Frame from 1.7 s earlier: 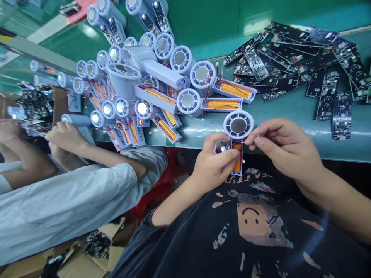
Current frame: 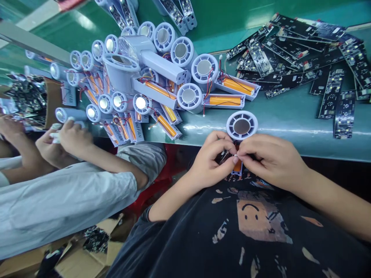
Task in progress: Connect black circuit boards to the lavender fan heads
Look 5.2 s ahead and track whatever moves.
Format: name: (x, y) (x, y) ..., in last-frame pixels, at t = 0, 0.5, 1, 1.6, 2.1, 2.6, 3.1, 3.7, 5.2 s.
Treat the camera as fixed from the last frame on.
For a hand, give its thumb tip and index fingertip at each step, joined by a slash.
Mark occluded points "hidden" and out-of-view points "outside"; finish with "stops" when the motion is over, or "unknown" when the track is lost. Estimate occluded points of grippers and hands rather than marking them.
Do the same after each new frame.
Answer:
black circuit board: (224, 157) (225, 150) (231, 149) (226, 152) (232, 147) (235, 149) (236, 147) (227, 159) (226, 154)
left hand: (237, 157)/(234, 155) (231, 154)/(223, 146) (233, 155)/(233, 148) (237, 151)/(234, 153) (235, 151)/(228, 137) (238, 152)/(237, 144) (238, 153)/(238, 145) (239, 158)/(239, 156) (236, 151)/(240, 146)
right hand: (241, 154)/(238, 160) (239, 150)/(237, 155) (240, 148)/(242, 153) (240, 150)/(236, 149) (242, 145)/(248, 157) (244, 143)/(251, 158) (242, 146)/(243, 152) (245, 155)/(240, 158) (245, 146)/(245, 158)

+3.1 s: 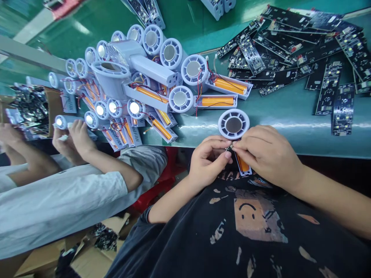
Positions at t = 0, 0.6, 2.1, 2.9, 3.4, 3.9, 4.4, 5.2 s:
lavender fan with orange battery: (236, 137) (239, 138) (234, 137) (234, 138) (234, 136) (236, 136) (243, 138) (243, 128)
black circuit board: (229, 149) (221, 161) (219, 156) (222, 156) (223, 157) (233, 160) (234, 168) (256, 164)
left hand: (232, 155)/(232, 147) (233, 160)/(233, 157) (230, 152)/(233, 147) (231, 154)/(233, 150) (233, 157)/(238, 150) (223, 190)/(228, 141) (241, 211)/(237, 151) (243, 143)/(250, 137)
right hand: (235, 148)/(237, 153) (238, 156)/(234, 160) (237, 148)/(238, 159) (239, 147)/(237, 154) (240, 144)/(239, 147) (235, 166)/(240, 170) (227, 175)/(235, 169) (247, 169)/(245, 164)

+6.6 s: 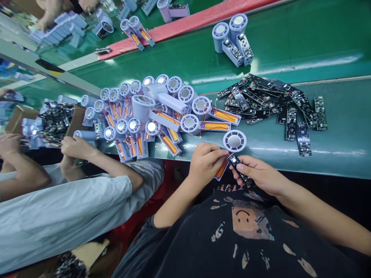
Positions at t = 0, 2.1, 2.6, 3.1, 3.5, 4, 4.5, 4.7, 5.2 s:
lavender fan with orange battery: (230, 150) hidden hidden (187, 131) (233, 137) (234, 151) (245, 152) (239, 152) (247, 156)
black circuit board: (240, 169) hidden hidden (200, 162) (254, 174) (243, 181) (252, 178) (252, 176) (258, 177)
right hand: (234, 163)/(234, 170) outside unknown

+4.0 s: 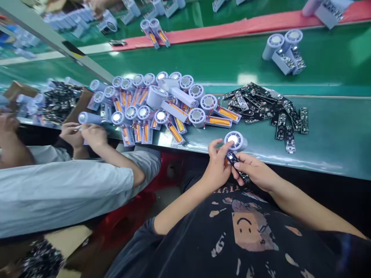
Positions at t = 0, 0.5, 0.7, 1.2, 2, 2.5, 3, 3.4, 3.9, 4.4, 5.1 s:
lavender fan with orange battery: (232, 145) (242, 146) (236, 145) (243, 148) (242, 149) (243, 145) (240, 145) (241, 146) (245, 146) stops
black circuit board: (238, 167) (246, 164) (246, 163) (251, 165) (256, 163) (255, 163) (252, 162) (255, 161) (257, 160) (261, 160) (257, 155)
left hand: (226, 161)/(232, 143) (235, 157)/(240, 145) (229, 153)/(231, 138) (234, 157)/(234, 156) (238, 152)/(240, 152) (241, 150)/(241, 153) (237, 146)/(245, 128) (232, 149)/(237, 141) (239, 156)/(240, 152) (237, 157)/(243, 149) (239, 160)/(242, 151)
right hand: (230, 163)/(232, 166) (240, 156)/(239, 162) (241, 154)/(239, 159) (247, 157)/(244, 163) (252, 155)/(253, 163) (250, 156)/(250, 163) (246, 154)/(247, 161) (248, 153)/(248, 160) (248, 154)/(251, 161) (251, 155)/(255, 163) (250, 154)/(252, 157)

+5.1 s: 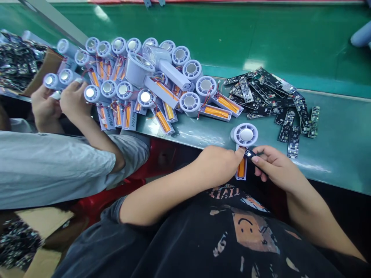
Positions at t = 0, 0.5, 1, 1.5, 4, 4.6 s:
lavender fan with orange battery: (244, 145) (241, 143) (243, 148) (241, 148) (269, 168) (246, 226)
black circuit board: (256, 157) (257, 158) (257, 155) (259, 156) (306, 192) (297, 232)
left hand: (235, 160)/(239, 149) (241, 145)/(249, 137) (245, 154)/(248, 146) (245, 155)/(259, 133) (254, 216)/(245, 130) unknown
right hand: (249, 156)/(250, 157) (255, 159)/(252, 151) (253, 156)/(250, 148) (258, 161)/(250, 155) (295, 199)/(297, 186) (293, 220)/(312, 248)

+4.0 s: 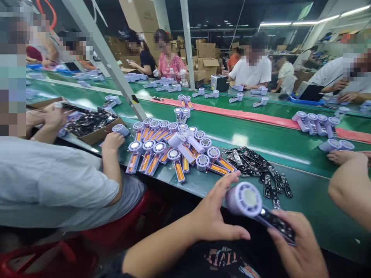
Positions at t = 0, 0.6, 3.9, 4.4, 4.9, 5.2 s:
lavender fan with orange battery: (255, 208) (245, 227) hidden hidden (314, 178) (314, 178)
black circuit board: (277, 224) (271, 239) hidden hidden hidden (344, 215)
lavender fan with orange battery: (211, 166) (211, 166) (211, 166) (211, 166) (211, 165) (218, 171)
left hand: (250, 239)/(239, 180) (245, 262)/(242, 196) (236, 223)/(231, 177) (237, 204)/(240, 197) (208, 170)/(212, 172) (220, 185)/(224, 189)
right hand: (274, 233)/(271, 218) (273, 242)/(271, 232) unknown

